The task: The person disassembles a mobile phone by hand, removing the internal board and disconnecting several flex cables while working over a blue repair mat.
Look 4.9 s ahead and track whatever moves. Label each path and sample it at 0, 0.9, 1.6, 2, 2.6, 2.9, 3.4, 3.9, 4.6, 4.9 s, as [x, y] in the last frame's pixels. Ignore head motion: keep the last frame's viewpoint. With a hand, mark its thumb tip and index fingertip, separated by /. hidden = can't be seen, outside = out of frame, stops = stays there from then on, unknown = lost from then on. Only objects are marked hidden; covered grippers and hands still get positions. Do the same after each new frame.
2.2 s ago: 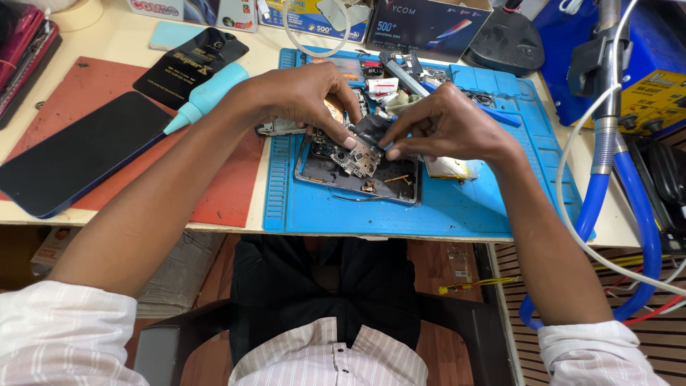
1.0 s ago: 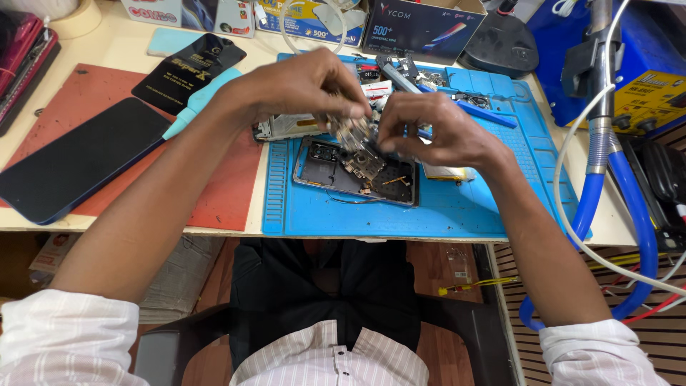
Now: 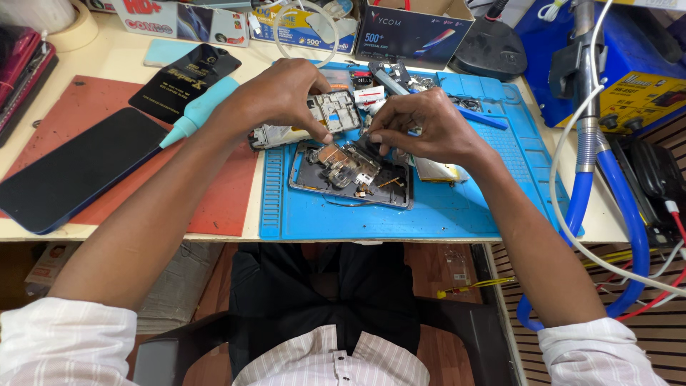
silver phone mid-frame with orange strip: [311, 120] [361, 81] [356, 61] [354, 52] [353, 51] [351, 50] [349, 50] [350, 53] [353, 96] [364, 128]
left hand: [319, 141]/[318, 101] [358, 89]/[360, 68] [353, 66]/[356, 33] [353, 83]/[350, 23] [349, 89]/[349, 24] [348, 92]/[343, 21] [339, 50]/[359, 26] [335, 43]/[364, 36] [339, 45]/[390, 67] [346, 50]/[399, 73]
right hand: [375, 138]/[376, 135] [380, 126]/[381, 121] [386, 114]/[385, 105] [390, 102]/[391, 90] [389, 97]/[393, 88] [387, 98]/[391, 90] [406, 81]/[408, 70] [405, 85]/[405, 72] [403, 84]/[403, 74] [410, 76]/[410, 67]

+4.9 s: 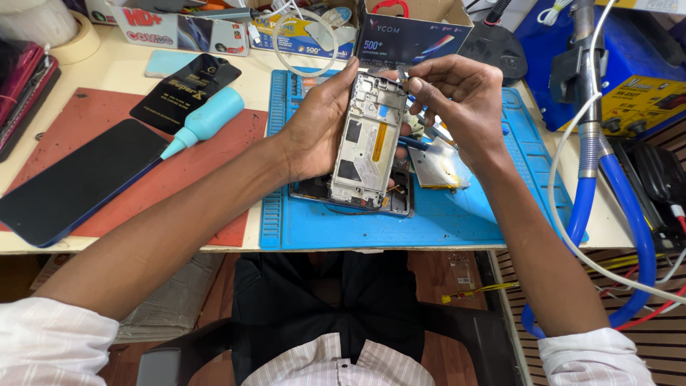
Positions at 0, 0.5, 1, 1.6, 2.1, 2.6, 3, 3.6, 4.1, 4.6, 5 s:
silver phone mid-frame with orange strip: [368, 140] [367, 146] [368, 145] [371, 142] [379, 139] [383, 140] [381, 140] [382, 145] [374, 141] [367, 136] [365, 137]
left hand: [348, 59]/[402, 80] [351, 59]/[407, 90] [353, 59]/[405, 93] [362, 82]/[387, 97] [364, 75]/[390, 93] [367, 79]/[389, 100] [366, 83]/[393, 100] [372, 105]/[381, 88] [372, 113]/[381, 66] [362, 106]/[361, 68] [358, 98]/[367, 72]
right hand: [412, 83]/[413, 74] [422, 76]/[422, 66] [409, 88]/[409, 74] [387, 108]/[392, 98] [376, 120]/[379, 108] [374, 120]/[377, 106] [375, 117]/[379, 106] [383, 105]/[388, 89] [386, 101]/[390, 81] stops

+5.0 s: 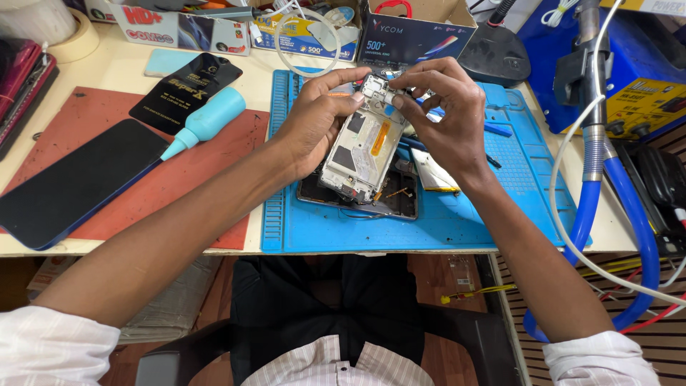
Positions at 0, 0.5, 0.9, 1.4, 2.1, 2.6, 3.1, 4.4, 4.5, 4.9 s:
silver phone mid-frame with orange strip: [367, 138] [342, 120] [338, 122] [343, 126] [344, 130] [342, 147] [346, 152] [366, 176] [362, 181] [359, 170]
left hand: [360, 99]/[370, 72] [339, 82]/[349, 70] [336, 81]/[343, 70] [343, 86]/[353, 76] [345, 89]/[356, 78] [366, 102]/[380, 108] [355, 119]/[378, 98] [377, 108]/[391, 120] [389, 161]/[397, 125] [381, 146]/[391, 119]
right hand: [393, 100]/[392, 83] [398, 95]/[400, 97] [373, 204]/[359, 187] [377, 203]/[358, 189] [385, 193]/[370, 177] [387, 171]/[381, 155] [386, 152]/[382, 136] [399, 125]/[395, 99] [396, 125]/[392, 103] [406, 100]/[409, 77]

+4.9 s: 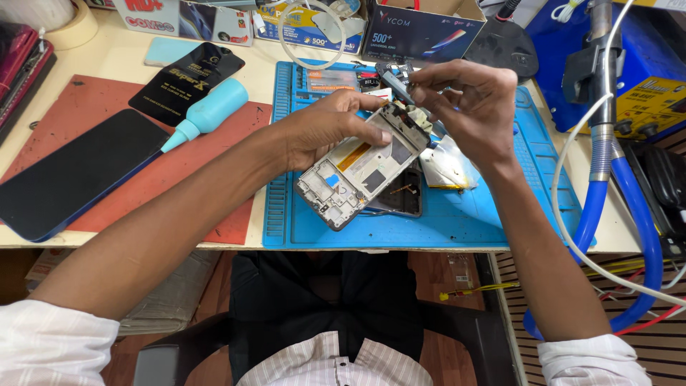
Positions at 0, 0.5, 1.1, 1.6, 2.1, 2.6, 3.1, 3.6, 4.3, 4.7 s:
left hand: [388, 141]/[398, 114] [379, 119]/[385, 98] [383, 120]/[381, 90] [386, 119]/[391, 94] [388, 125]/[392, 95] [392, 131]/[400, 107] [395, 143]/[384, 103] [389, 129]/[374, 92] [398, 126]/[391, 102] [392, 122]/[384, 105]
right hand: [414, 94]/[418, 70] [404, 112]/[402, 99] [406, 116]/[398, 107] [402, 116]/[397, 102] [403, 120]/[399, 108] [402, 125]/[410, 85] [403, 143]/[397, 100] [402, 125]/[404, 83] [409, 115]/[403, 90] [406, 119]/[405, 90]

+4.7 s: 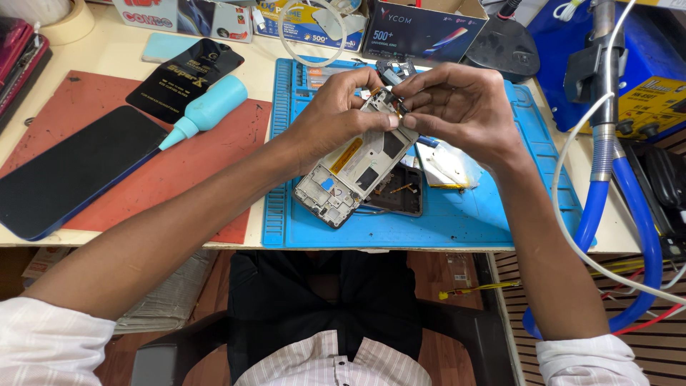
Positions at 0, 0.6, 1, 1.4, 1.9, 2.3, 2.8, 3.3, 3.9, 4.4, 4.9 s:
silver phone mid-frame with orange strip: [358, 159] [361, 159] [354, 154] [360, 155] [361, 161] [360, 167] stops
left hand: [394, 123]/[386, 106] [397, 128]/[391, 105] [392, 119]/[385, 94] [398, 120]/[389, 94] [401, 129]/[389, 107] [401, 135]/[392, 116] [402, 117]/[391, 117] [397, 117]/[388, 114] [400, 122]/[392, 118] stops
right hand: [409, 120]/[407, 91] [406, 120]/[408, 111] [403, 127]/[406, 115] [413, 111]/[419, 85] [408, 118]/[424, 91] [412, 125]/[434, 96] [406, 127]/[421, 99] [410, 127]/[412, 96] [410, 128]/[422, 102] stops

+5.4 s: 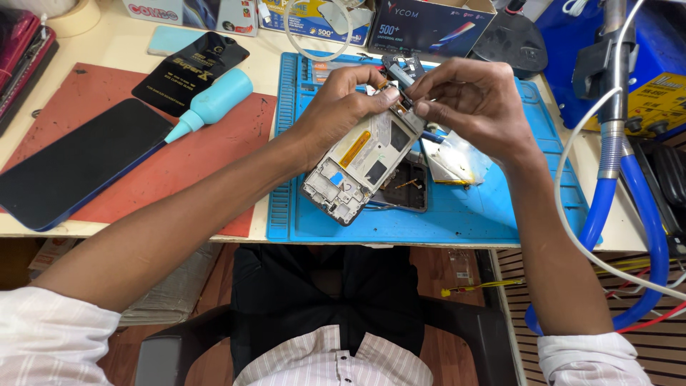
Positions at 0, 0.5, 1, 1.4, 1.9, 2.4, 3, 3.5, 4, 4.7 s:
silver phone mid-frame with orange strip: [362, 155] [361, 150] [359, 149] [362, 152] [361, 162] [361, 162] [366, 78] [360, 83] [357, 80] [375, 125]
left hand: [395, 93]/[391, 99] [393, 88]/[386, 92] [393, 86]/[387, 91] [395, 85]/[392, 91] [406, 107]/[397, 115] [402, 100]/[395, 122] outside/[355, 30] [360, 61]/[348, 51] [341, 23]/[372, 39] [388, 71]/[399, 72]
right hand: [417, 111]/[417, 94] [405, 114]/[404, 98] [403, 113]/[401, 93] [411, 103]/[412, 80] [408, 118]/[403, 98] [410, 121]/[404, 101] [435, 104]/[427, 85] [405, 140]/[404, 116] [389, 189]/[384, 172] [436, 99]/[430, 108]

